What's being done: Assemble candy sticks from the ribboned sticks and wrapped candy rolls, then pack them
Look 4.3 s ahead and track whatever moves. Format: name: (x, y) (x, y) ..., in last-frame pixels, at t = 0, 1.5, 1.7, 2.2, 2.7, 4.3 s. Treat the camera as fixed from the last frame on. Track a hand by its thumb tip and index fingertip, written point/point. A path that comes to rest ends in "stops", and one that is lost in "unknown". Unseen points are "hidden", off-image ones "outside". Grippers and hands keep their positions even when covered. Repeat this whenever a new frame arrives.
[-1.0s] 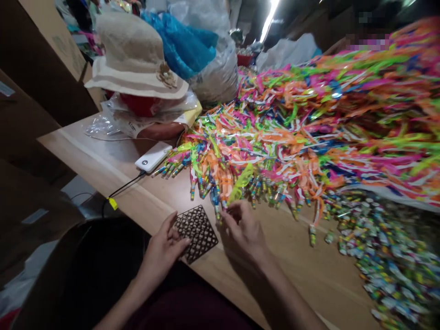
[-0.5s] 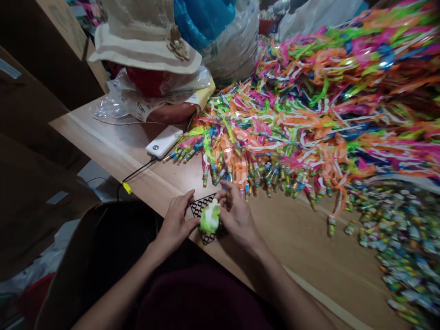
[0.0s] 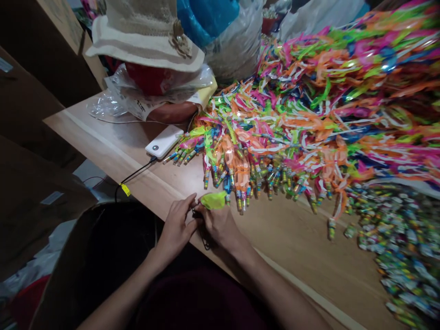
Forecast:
black plastic lattice holder: (203, 225) (203, 224) (202, 226) (215, 215) (204, 224) hidden
yellow-green ribboned candy stick: (212, 201) (180, 210) (180, 209) (170, 221) (163, 219) hidden
green ribboned candy stick: hidden (229, 189) (216, 193) (186, 218) (179, 214) hidden
pink ribboned candy stick: (206, 166) (206, 166) (206, 166) (206, 166) (199, 160) hidden
left hand: (199, 217)/(196, 196) (194, 208)/(197, 207) (193, 208)/(196, 207) (192, 212)/(199, 212) (186, 211)/(192, 213) unknown
right hand: (201, 206)/(196, 209) (212, 204)/(210, 206) (204, 207)/(203, 212) (204, 220)/(196, 219) (197, 179)/(200, 167) (236, 218)/(233, 213)

